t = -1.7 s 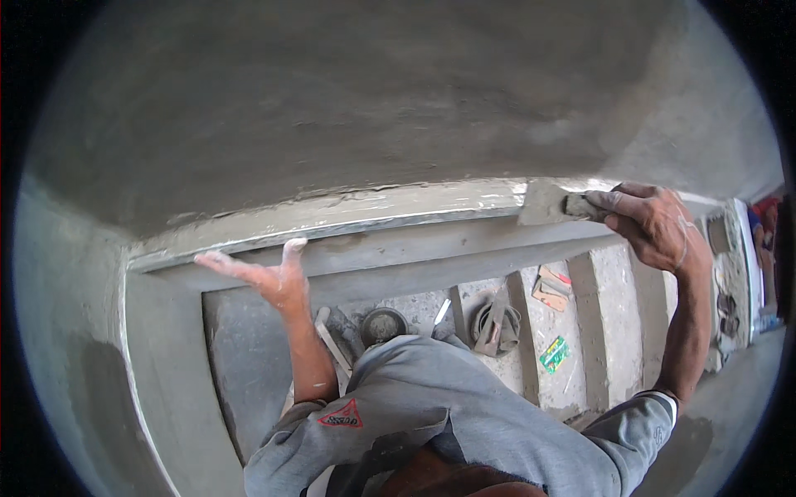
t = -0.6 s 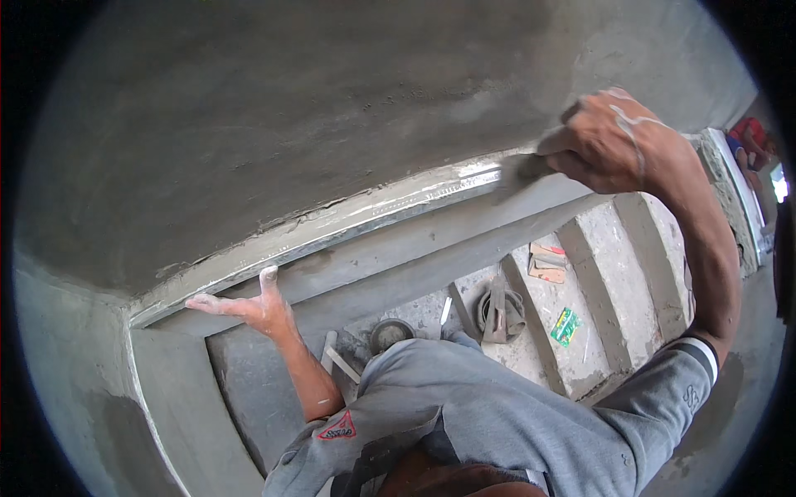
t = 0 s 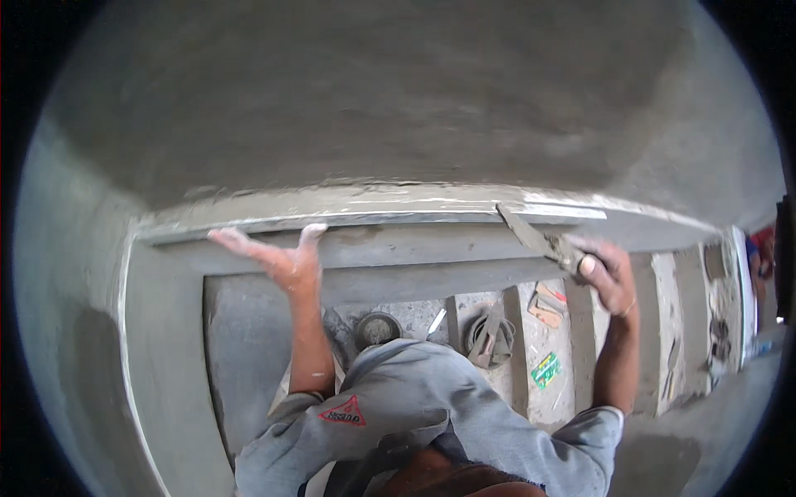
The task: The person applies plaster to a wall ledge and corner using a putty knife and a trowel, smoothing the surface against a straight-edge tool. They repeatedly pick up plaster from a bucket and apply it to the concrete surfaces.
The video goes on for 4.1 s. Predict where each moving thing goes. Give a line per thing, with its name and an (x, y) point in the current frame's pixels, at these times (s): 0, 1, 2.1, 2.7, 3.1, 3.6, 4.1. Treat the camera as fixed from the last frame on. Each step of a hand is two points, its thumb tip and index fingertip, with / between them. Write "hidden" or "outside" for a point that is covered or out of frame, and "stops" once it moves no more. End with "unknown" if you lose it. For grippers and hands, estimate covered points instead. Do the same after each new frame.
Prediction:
plaster-coated putty knife: (547, 246) (274, 245) (176, 270) (145, 238) (174, 233) (126, 212) (162, 310)
long metal straight-edge: (373, 215) (338, 218) (325, 202) (297, 202) (280, 202) (282, 201) (164, 222)
left hand: (322, 221)/(216, 236) (327, 213)/(233, 229) (335, 212)/(246, 212) (340, 210)/(240, 217) (339, 214)/(240, 225) (341, 213)/(240, 220) (334, 213)/(266, 202)
right hand: (581, 267)/(564, 240) (338, 289)/(301, 254) (233, 279)/(186, 271) (179, 219)/(150, 211) (208, 204)/(176, 199) (151, 191)/(150, 145) (173, 299)/(139, 304)

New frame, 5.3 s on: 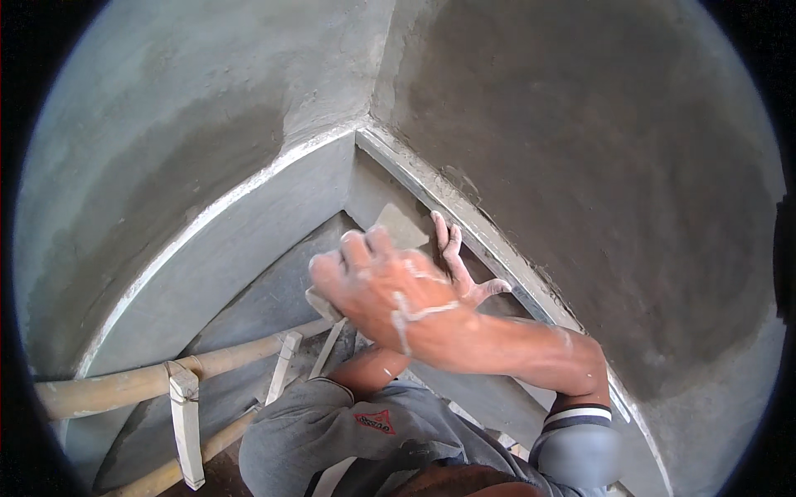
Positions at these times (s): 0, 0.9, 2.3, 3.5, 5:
plaster-coated putty knife: (389, 240) (425, 199) (413, 169) (376, 150) (397, 164)
long metal straight-edge: (504, 267) (491, 260) (491, 246) (486, 250) hidden
left hand: (508, 289)/(451, 226) (480, 264)/(433, 232) (500, 273)/(454, 220) (463, 241)/(423, 214) unknown
right hand: (353, 283)/(352, 269) (370, 244)/(371, 230) (354, 200)/(360, 194) (306, 173)/(310, 167) (338, 193)/(347, 188)

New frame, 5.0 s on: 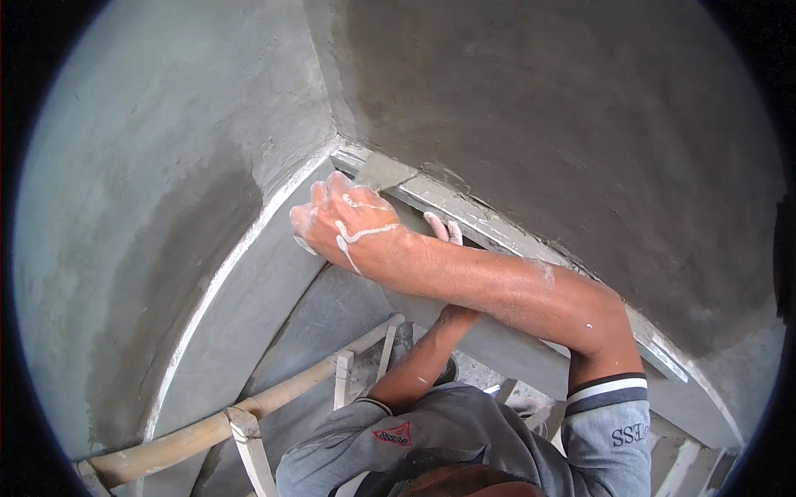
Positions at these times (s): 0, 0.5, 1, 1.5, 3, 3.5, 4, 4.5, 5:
plaster-coated putty knife: (372, 180) (350, 178) (410, 214) (500, 267) (393, 188) (368, 202) (345, 221) (388, 221) (415, 211)
long metal straight-edge: hidden (503, 243) (509, 257) (533, 271) hidden (513, 254) (516, 254) (518, 255) (513, 258)
right hand: (325, 226)/(331, 219) (306, 243)/(308, 233) (362, 265)/(362, 254) (460, 324)/(465, 316) (339, 238)/(343, 230) (313, 260)/(317, 249) (303, 273)/(301, 260) (332, 281)/(343, 278) (371, 260)/(373, 252)

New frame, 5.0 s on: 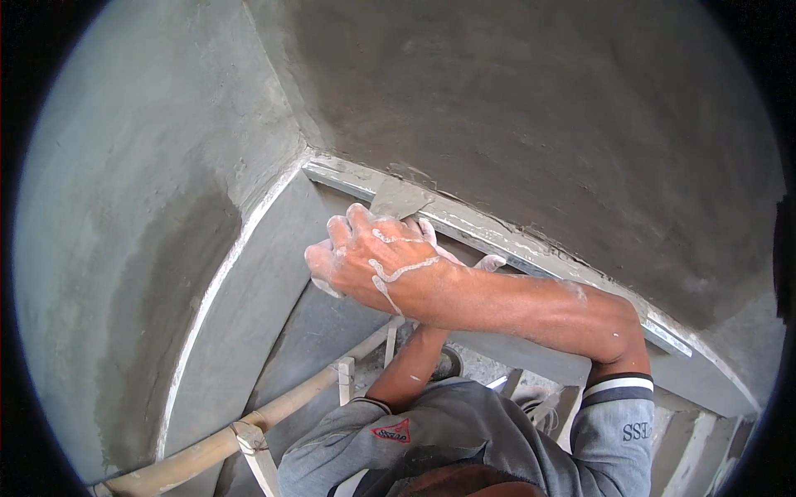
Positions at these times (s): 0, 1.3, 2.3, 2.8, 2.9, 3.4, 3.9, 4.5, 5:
plaster-coated putty knife: (389, 209) (474, 249) (371, 216) (389, 184) (407, 188) (527, 248) (611, 306) (600, 356) (588, 336)
long metal straight-edge: (495, 247) hidden (518, 245) (481, 237) (484, 240) (505, 252) (501, 250) (528, 266) (529, 265)
right hand: (351, 260)/(352, 251) (428, 302)/(429, 297) (402, 267)/(373, 255) (438, 199)/(412, 180) (456, 208)/(435, 185) (579, 280)/(571, 269) (644, 348)/(647, 340) (609, 403)/(612, 401) (606, 385)/(611, 378)

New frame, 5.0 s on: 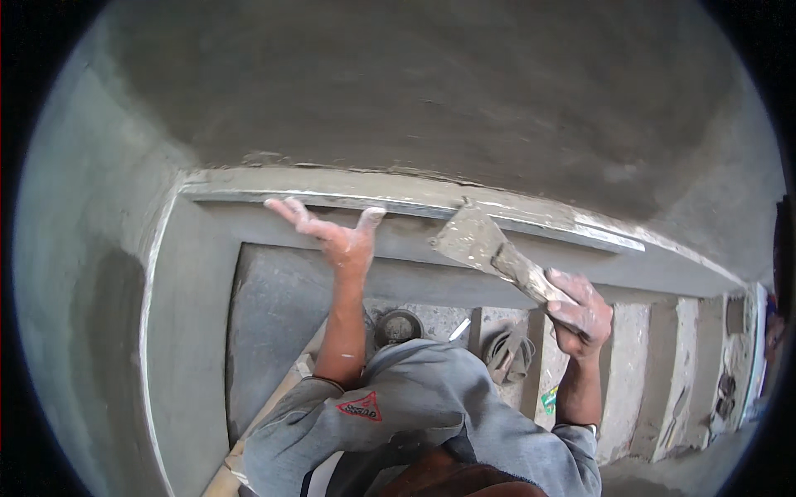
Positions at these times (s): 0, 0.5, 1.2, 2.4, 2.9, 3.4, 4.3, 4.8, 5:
plaster-coated putty knife: (507, 261) (384, 201) (589, 237) (483, 230) (353, 212) (233, 208) (562, 291) (593, 307) (601, 319)
long metal straight-edge: (417, 207) (408, 199) (432, 210) (388, 202) (344, 196) (369, 196) (435, 211) (433, 199) (425, 193)
left hand: (381, 211)/(285, 227) (380, 200)/(315, 188) (375, 207)/(282, 214) (393, 209)/(287, 214) (395, 203)/(295, 197) (388, 210)/(291, 218) (375, 207)/(278, 208) (336, 190)/(281, 192) (317, 181)/(279, 190)
right hand: (550, 306)/(550, 299) (462, 219)/(435, 212) (630, 270)/(634, 265) (529, 329)/(528, 298) (377, 299)/(379, 221) (259, 250)/(255, 201) (538, 316)/(571, 294) (569, 337)/(595, 316) (580, 346)/(602, 324)

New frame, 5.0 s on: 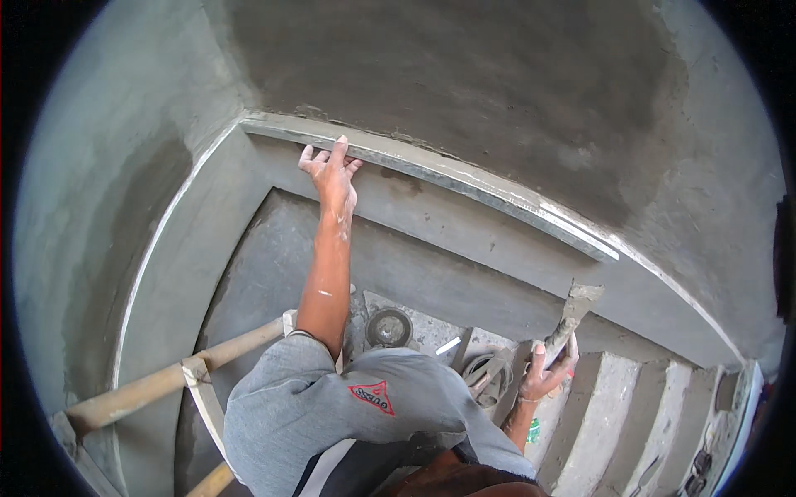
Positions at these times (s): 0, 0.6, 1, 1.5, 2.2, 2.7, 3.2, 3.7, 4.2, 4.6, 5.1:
plaster-coated putty knife: (567, 326) (569, 357) (567, 355) (560, 361) (559, 364) (558, 369) (559, 374) (526, 334) (486, 355) (490, 433) (456, 471)
long metal straight-edge: (425, 173) (429, 167) (429, 165) (430, 165) (429, 163) (430, 166) (374, 224) (376, 289) (382, 285) (450, 332) (613, 375)
left hand: (343, 139)/(315, 144) (342, 135)/(338, 140) (342, 132)/(339, 136) (343, 132)/(338, 133) (340, 136)/(334, 137) (340, 142)/(332, 145) (357, 207)/(349, 204) (364, 285)/(353, 270) (392, 297)/(386, 279) (456, 348)/(455, 338) (608, 385)/(609, 376)
right hand: (541, 347)/(569, 332) (548, 374)/(573, 361) (546, 375)/(571, 360) (538, 382)/(563, 369) (537, 385)/(561, 373) (536, 388)/(561, 377) (534, 394)/(561, 382) (504, 362)/(531, 343) (481, 381)/(497, 363) (484, 434)/(486, 435) (445, 474)/(449, 477)

